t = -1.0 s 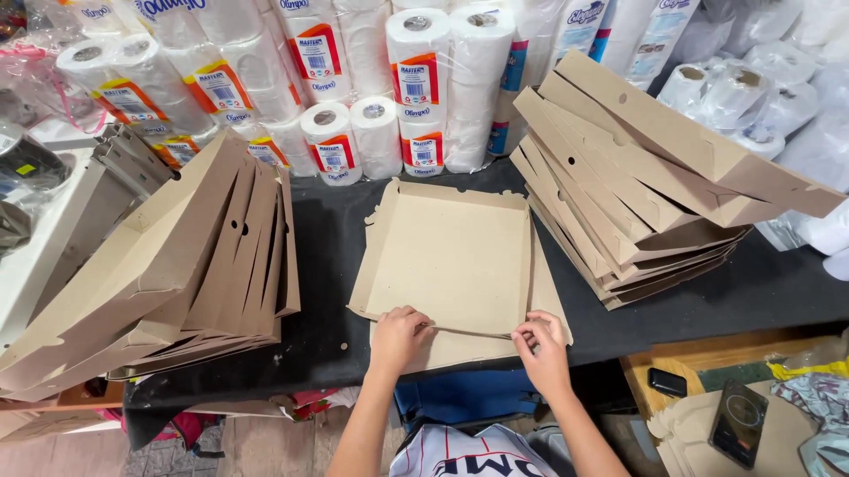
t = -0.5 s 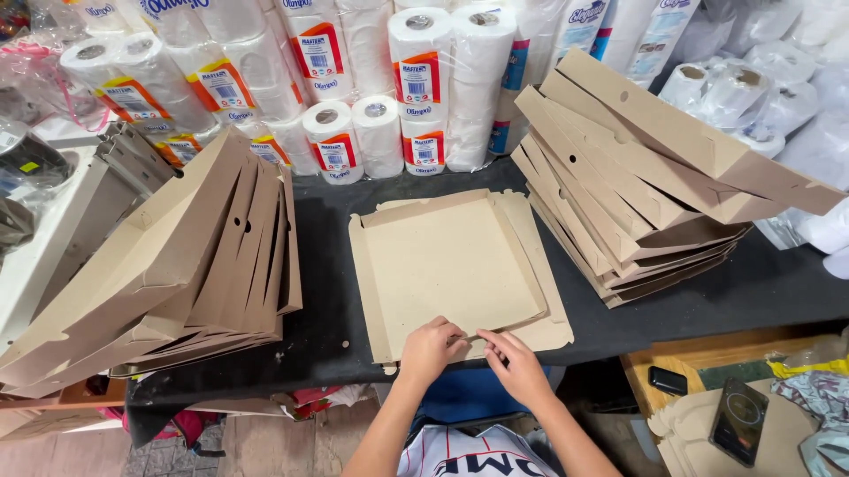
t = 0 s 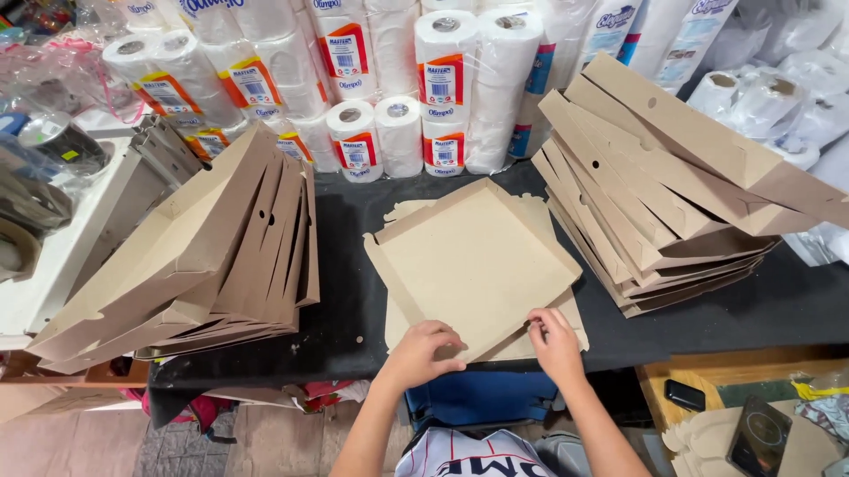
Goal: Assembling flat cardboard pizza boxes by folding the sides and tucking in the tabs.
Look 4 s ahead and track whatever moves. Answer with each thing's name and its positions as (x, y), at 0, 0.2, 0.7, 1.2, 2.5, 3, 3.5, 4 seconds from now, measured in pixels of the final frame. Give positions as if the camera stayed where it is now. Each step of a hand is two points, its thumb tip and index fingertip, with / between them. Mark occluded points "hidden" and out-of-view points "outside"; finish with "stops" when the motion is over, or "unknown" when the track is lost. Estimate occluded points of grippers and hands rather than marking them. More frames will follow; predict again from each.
left hand: (467, 367)/(462, 350) (449, 380)/(455, 358) (464, 344)/(468, 344) (483, 351)/(486, 351) (495, 354)/(494, 352) (478, 356)/(480, 346) (416, 322)/(418, 322) (449, 345)/(444, 350)
right hand: (533, 325)/(527, 320) (548, 309)/(541, 305) (491, 354)/(492, 342) (498, 358)/(503, 361) (497, 355)/(495, 353) (507, 349)/(505, 349) (538, 329)/(536, 318) (462, 360)/(455, 336)

